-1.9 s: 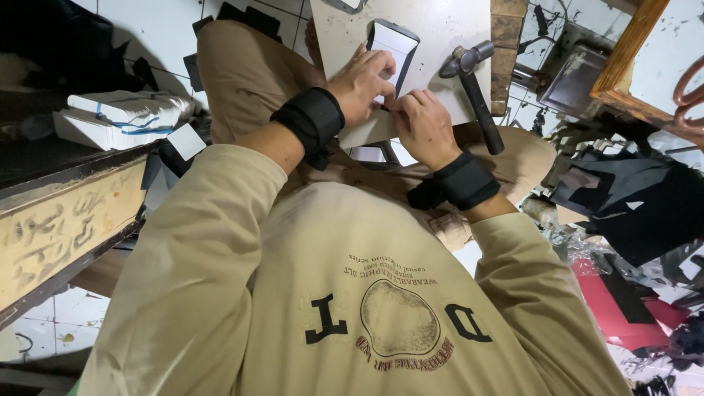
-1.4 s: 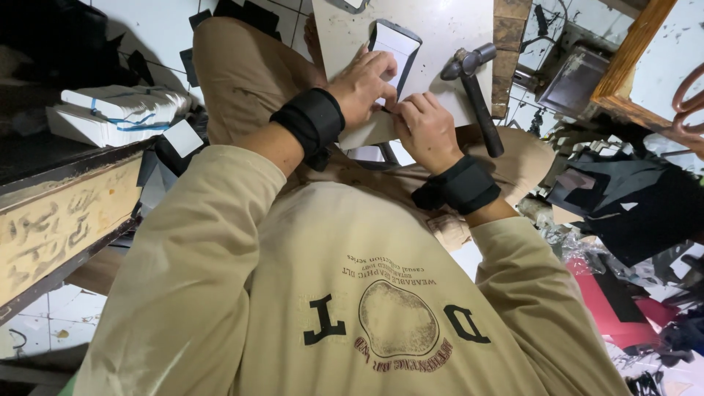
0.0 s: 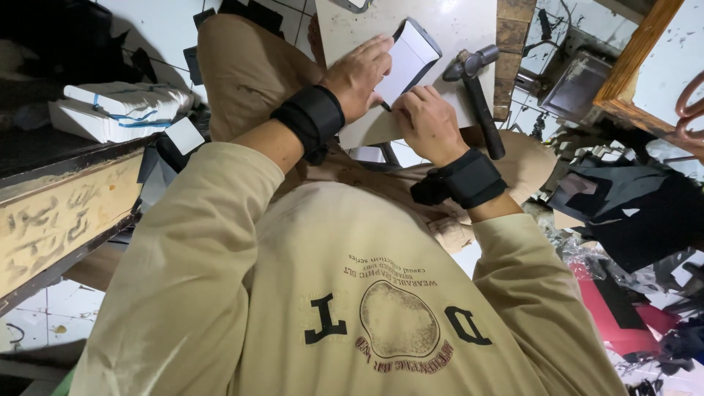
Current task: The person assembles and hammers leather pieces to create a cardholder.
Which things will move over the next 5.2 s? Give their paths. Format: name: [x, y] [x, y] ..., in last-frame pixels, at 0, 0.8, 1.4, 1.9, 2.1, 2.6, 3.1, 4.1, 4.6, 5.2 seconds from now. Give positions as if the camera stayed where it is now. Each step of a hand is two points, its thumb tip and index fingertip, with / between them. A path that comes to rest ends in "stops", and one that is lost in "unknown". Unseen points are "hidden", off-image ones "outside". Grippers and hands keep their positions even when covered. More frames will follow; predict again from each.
ball-peen hammer with black handle: [477, 93] [477, 93] [477, 93] [477, 93] [477, 93] [477, 93] [457, 96] [412, 125] [420, 114] [470, 87]
left hand: [380, 96]/[381, 72] [378, 96]/[377, 79] [378, 99]/[381, 77] [376, 97]/[378, 78] [376, 100]/[379, 79] [382, 99]/[384, 68] [370, 75]/[386, 60] [373, 76]/[376, 82] [378, 77]/[385, 73] [385, 80]/[396, 72]
right hand: [400, 112]/[399, 107] [397, 115]/[394, 110] [393, 109]/[396, 105] [401, 113]/[392, 105] [397, 112]/[393, 102] [430, 99]/[440, 84] [444, 103]/[467, 87] [404, 129]/[413, 120] [411, 122]/[420, 114] [461, 98]/[475, 75]

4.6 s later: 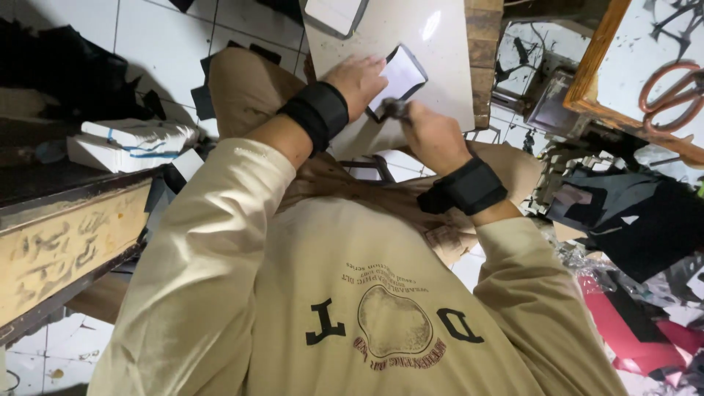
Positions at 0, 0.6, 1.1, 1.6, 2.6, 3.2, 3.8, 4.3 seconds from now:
black leather cardholder with white backing: [394, 80] [397, 70] [432, 75] [448, 70] [453, 80] [459, 84] [458, 89] [462, 90]
ball-peen hammer with black handle: [409, 119] [455, 92] hidden hidden hidden hidden hidden hidden
left hand: [369, 89]/[376, 86] [374, 89]/[384, 81] [438, 30]/outside [428, 61]/[435, 7] [435, 70]/[438, 19] [438, 78]/[436, 23] [438, 83]/[440, 35] [438, 85]/[438, 35]
right hand: [402, 128]/[411, 120] [448, 103]/[459, 81] [453, 78]/[483, 45] [474, 77]/[510, 45] [480, 83]/[518, 51] [484, 90]/[529, 65] [488, 89]/[533, 69] [491, 86]/[541, 68]

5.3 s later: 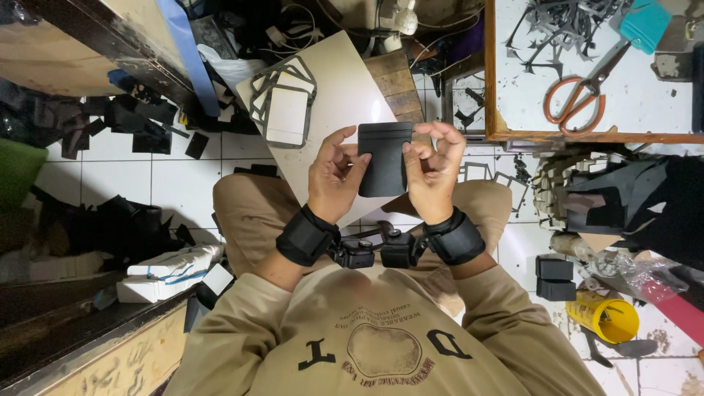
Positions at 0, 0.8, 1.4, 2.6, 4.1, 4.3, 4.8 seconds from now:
black leather cardholder with white backing: [385, 160] [384, 161] [383, 161] [343, 191] [352, 192] stops
left hand: [367, 159]/[354, 129] [367, 162]/[355, 131] [366, 161]/[353, 130] [334, 182]/[336, 173] [350, 198]/[347, 180] [349, 198]/[347, 178] [346, 195]/[347, 171]
right hand: [407, 148]/[434, 124] [404, 148]/[428, 125] [401, 150]/[423, 121] [369, 162]/[373, 147] [354, 165]/[355, 163] [357, 168]/[352, 165] [361, 179]/[351, 170]

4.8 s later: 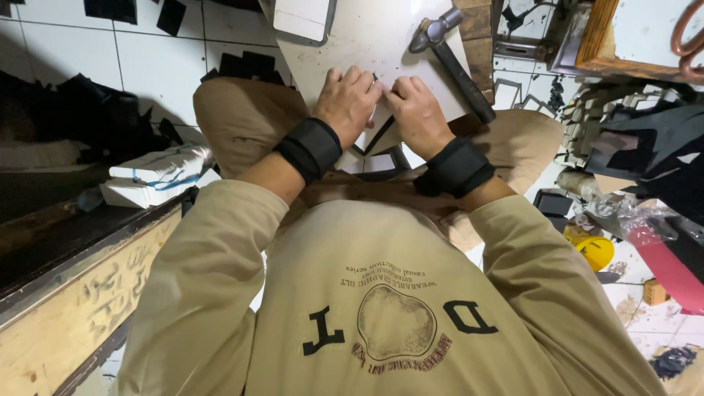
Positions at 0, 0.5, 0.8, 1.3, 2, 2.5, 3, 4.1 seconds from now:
black leather cardholder with white backing: [375, 118] [377, 115] [377, 115] [375, 100] [372, 96] [359, 88] [362, 83] [364, 80]
left hand: [370, 123]/[377, 93] [368, 122]/[383, 88] [368, 120]/[381, 91] [365, 105]/[366, 98] [368, 120]/[372, 98] [367, 110]/[377, 102] [370, 107]/[380, 105] [378, 109]/[374, 102]
right hand: [394, 107]/[384, 93] [404, 115]/[390, 102] [402, 114]/[395, 107] [394, 123]/[388, 119] [389, 124]/[392, 123] [387, 124]/[385, 116] [387, 116]/[388, 110] [385, 111]/[388, 108]

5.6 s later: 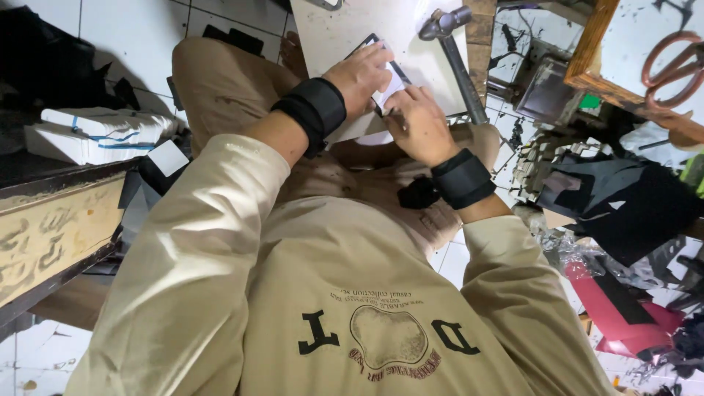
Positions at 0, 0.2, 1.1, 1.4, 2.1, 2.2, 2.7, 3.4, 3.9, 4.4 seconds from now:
black leather cardholder with white backing: [385, 79] [385, 80] [386, 82] [388, 81] [389, 85] [392, 83] [388, 83] [395, 78] [383, 73] [393, 61]
ball-peen hammer with black handle: [455, 58] [455, 58] [455, 58] [455, 58] [455, 58] [456, 52] [428, 117] [420, 123] [464, 79] [468, 78]
left hand: [370, 101]/[377, 89] [371, 105]/[377, 88] [379, 106]/[384, 82] [379, 108]/[382, 83] [379, 108]/[379, 81] [378, 109]/[376, 85] [371, 95]/[374, 87] [379, 79]/[379, 82] [372, 94]/[368, 95] [384, 80]/[386, 76]
right hand: [392, 120]/[390, 110] [392, 121]/[389, 118] [395, 119]/[389, 113] [398, 115]/[392, 112] [409, 87]/[427, 47] [440, 73]/[461, 44] [422, 129]/[433, 120] [412, 132]/[426, 125] [456, 90]/[465, 73] [457, 93]/[472, 72]

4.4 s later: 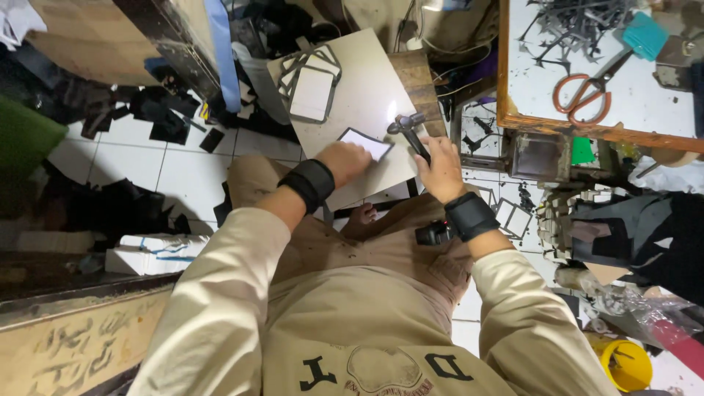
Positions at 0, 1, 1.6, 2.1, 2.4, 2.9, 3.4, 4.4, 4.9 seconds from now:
black leather cardholder with white backing: [363, 148] [396, 153] [376, 158] [362, 161] stops
left hand: [359, 162]/[361, 160] [375, 148]/[378, 119] [369, 160]/[372, 155] [361, 189]/[361, 179] [361, 190]/[362, 179] [362, 185]/[363, 178] [360, 187]/[363, 187] [362, 189]/[355, 186] [360, 184]/[357, 182]
right hand: [418, 157]/[422, 140] [409, 153]/[408, 161] [389, 164]/[385, 154] [370, 200]/[364, 190] [370, 194]/[371, 192] [369, 195]/[373, 189] stops

